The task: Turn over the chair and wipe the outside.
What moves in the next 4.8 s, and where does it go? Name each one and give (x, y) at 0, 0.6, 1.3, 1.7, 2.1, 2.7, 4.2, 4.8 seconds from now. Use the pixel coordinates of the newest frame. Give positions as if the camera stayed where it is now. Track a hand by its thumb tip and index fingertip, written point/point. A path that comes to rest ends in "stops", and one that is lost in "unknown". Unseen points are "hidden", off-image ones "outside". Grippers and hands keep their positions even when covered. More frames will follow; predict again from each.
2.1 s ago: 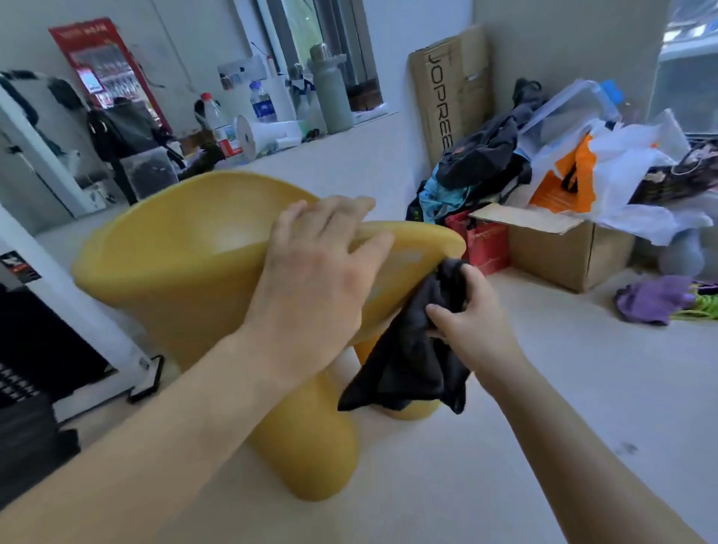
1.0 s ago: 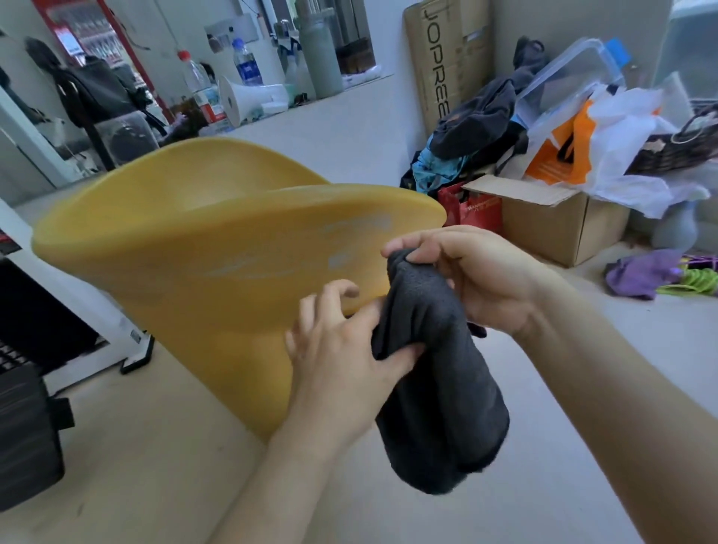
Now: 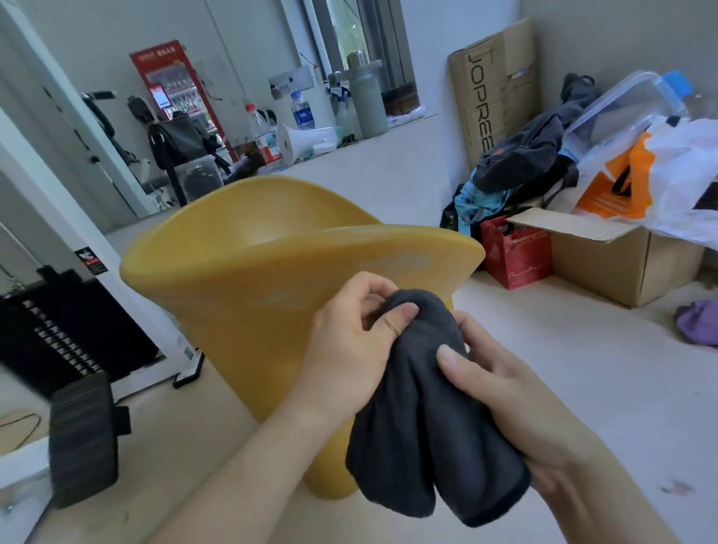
yellow plastic chair: (286, 314) (299, 325) (355, 288) (360, 282) (351, 272) (350, 296) (383, 275) (383, 279)
dark gray and green cloth: (432, 415) (417, 308) (463, 276) (455, 276) (470, 266) (431, 275) (493, 255) (444, 285)
left hand: (413, 304)/(403, 301) (367, 242)/(363, 207) (440, 183)/(442, 184) (443, 169)/(431, 187) (449, 178)/(471, 164) (436, 186)/(466, 163) (471, 162)/(490, 159) (464, 159)/(473, 149)
right hand: (435, 349)/(410, 329) (430, 265)/(446, 245) (503, 198)/(512, 185) (487, 194)/(496, 175) (510, 182)/(517, 160) (430, 255)/(434, 225) (524, 193)/(528, 176) (468, 251)/(481, 218)

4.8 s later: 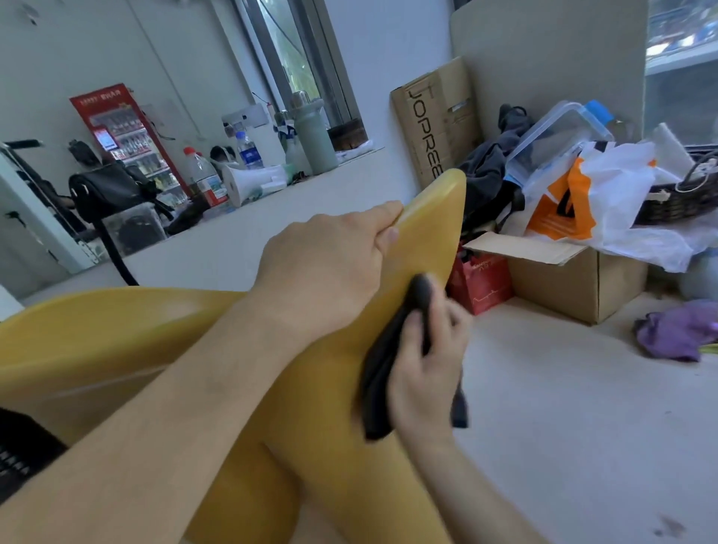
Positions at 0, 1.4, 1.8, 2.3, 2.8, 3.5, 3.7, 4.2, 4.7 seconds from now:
yellow plastic chair: (297, 387) (313, 391) (286, 377) (292, 372) (302, 371) (297, 366) (293, 363) (287, 370) (325, 355)
dark gray and green cloth: (393, 353) (399, 408) (408, 365) (411, 330) (436, 284) (410, 327) (419, 292) (402, 302) (410, 308)
left hand: (392, 219)/(403, 203) (396, 220)/(414, 190) (386, 220)/(412, 211) (416, 198)/(434, 192) (371, 243)/(361, 245) (364, 231)/(361, 243) (364, 229)/(363, 238) (369, 226)/(369, 231) (400, 200)/(388, 218)
right hand: (415, 311)/(425, 273) (420, 338)/(424, 316) (405, 292)/(418, 264) (435, 242)/(444, 224) (465, 196)/(475, 168) (421, 243)/(422, 224) (412, 242)/(411, 224) (388, 269)/(382, 254) (432, 214)/(437, 192)

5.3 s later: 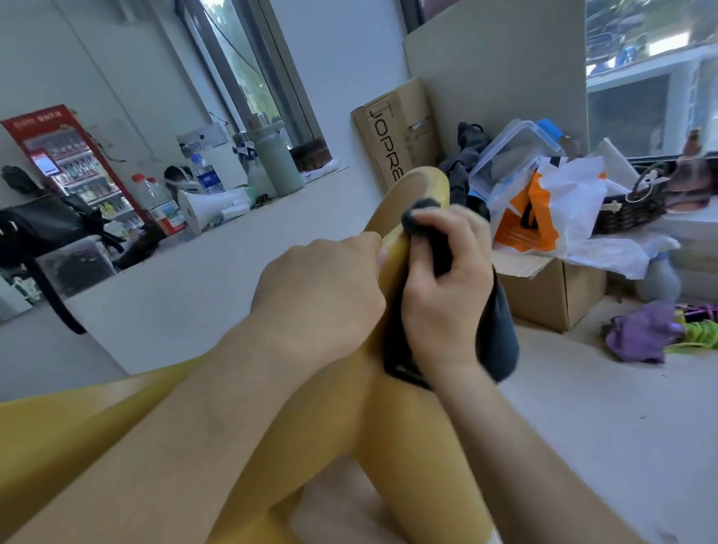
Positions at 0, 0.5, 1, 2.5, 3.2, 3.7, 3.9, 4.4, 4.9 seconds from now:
yellow plastic chair: (309, 409) (307, 454) (262, 497) (183, 532) (187, 531) (172, 540) (187, 521) (218, 505) (200, 521)
dark gray and green cloth: (438, 303) (433, 407) (403, 386) (339, 422) (358, 442) (372, 444) (383, 386) (390, 362) (432, 386)
left hand: (379, 244)/(372, 258) (370, 261)/(371, 257) (350, 293)/(356, 287) (285, 338)/(321, 291) (288, 340)/(325, 299) (273, 335)/(315, 295) (273, 334)/(318, 298) (288, 311)/(325, 312) (291, 336)/(292, 319)
right hand: (416, 240)/(412, 221) (457, 301)/(447, 293) (406, 305)/(406, 276) (379, 329)/(382, 301) (398, 352)/(411, 327) (290, 403)/(320, 356) (438, 254)/(441, 228) (337, 226)/(339, 178) (426, 296)/(447, 270)

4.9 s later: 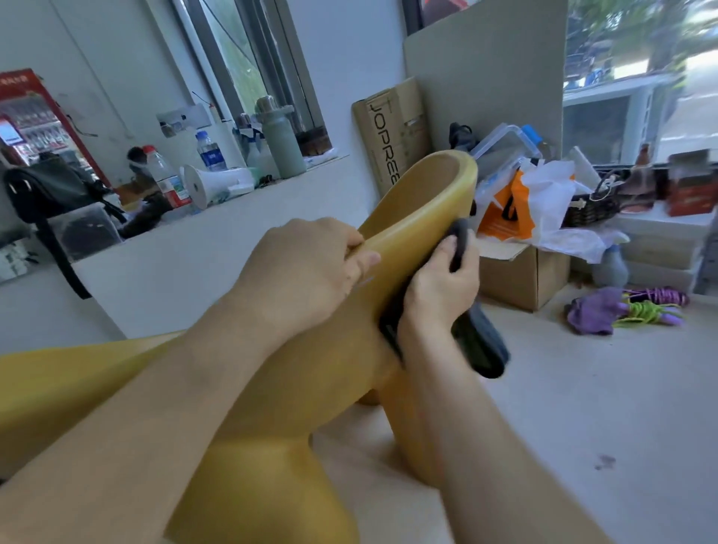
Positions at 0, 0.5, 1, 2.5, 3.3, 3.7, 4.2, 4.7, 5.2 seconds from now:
yellow plastic chair: (309, 376) (349, 354) (363, 333) (359, 353) (360, 345) (369, 343) (381, 332) (388, 337) (335, 369)
dark gray and green cloth: (454, 308) (451, 254) (433, 278) (417, 319) (486, 265) (462, 267) (499, 262) (488, 255) (398, 303)
left hand: (379, 249)/(367, 246) (410, 213)/(388, 240) (428, 204)/(423, 210) (405, 232)/(426, 201) (417, 224)/(421, 219) (432, 215)/(432, 223) (454, 204)/(447, 220) (419, 235)/(450, 215) (361, 266)/(389, 231)
right hand: (455, 240)/(468, 224) (441, 205)/(440, 182) (438, 243)/(458, 208) (451, 270)/(462, 256) (467, 201)/(474, 174) (450, 210)/(466, 180) (465, 206)/(482, 177) (454, 207)/(467, 174) (411, 207)/(413, 169)

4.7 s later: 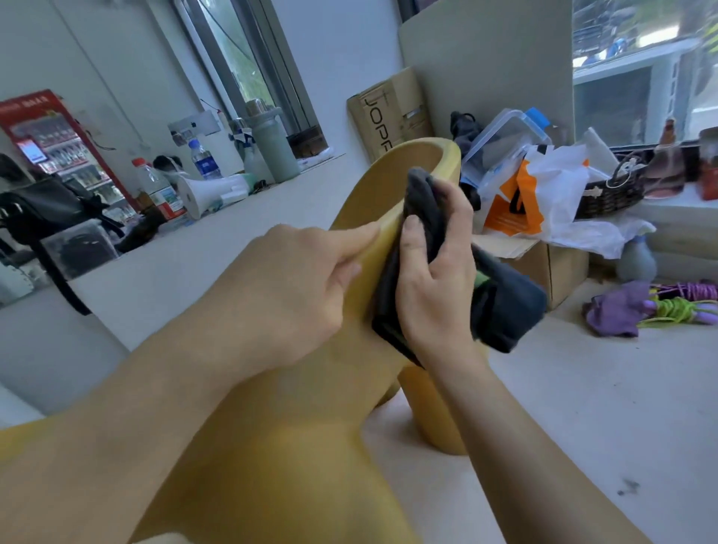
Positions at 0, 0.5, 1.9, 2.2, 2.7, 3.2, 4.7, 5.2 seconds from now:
yellow plastic chair: (320, 387) (247, 433) (270, 474) (271, 456) (179, 447) (149, 460) (131, 470) (111, 498)
dark gray and green cloth: (454, 275) (345, 337) (375, 388) (383, 363) (297, 367) (288, 397) (281, 397) (264, 378)
left hand: (358, 260)/(398, 232) (282, 304)/(317, 258) (282, 320)/(315, 241) (276, 314)/(315, 262) (248, 317)/(275, 290) (201, 311)/(233, 290) (184, 336)/(223, 300) (111, 365)/(146, 373)
right hand: (410, 220)/(426, 179) (353, 225)/(357, 178) (403, 322)/(407, 304) (401, 316)/(417, 300) (304, 302)/(337, 266) (326, 342)/(360, 319) (278, 324)/(310, 283) (196, 291)/(205, 257)

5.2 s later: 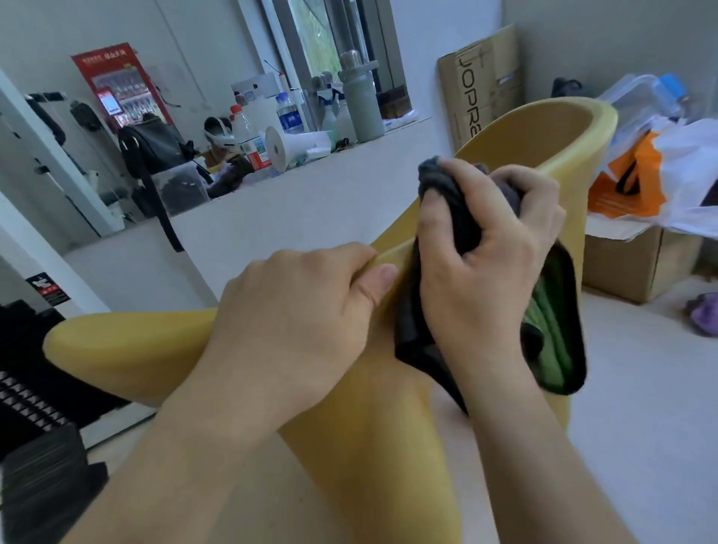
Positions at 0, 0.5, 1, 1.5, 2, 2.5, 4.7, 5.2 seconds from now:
yellow plastic chair: (370, 376) (400, 395) (372, 383) (341, 413) (312, 377) (258, 434) hidden (192, 484)
dark gray and green cloth: (499, 292) (464, 251) (450, 297) (455, 291) (379, 359) (348, 372) hidden (381, 467)
left hand: (394, 248)/(375, 274) (426, 229)/(404, 255) (411, 242)/(410, 247) (385, 272)/(323, 320) (394, 234)/(360, 284) (328, 295)/(367, 270) unknown
right hand: (439, 196)/(445, 164) (474, 177)/(471, 159) (431, 252)/(441, 214) (481, 200)/(481, 176) (401, 263)/(404, 226) (369, 247)/(380, 218) unknown

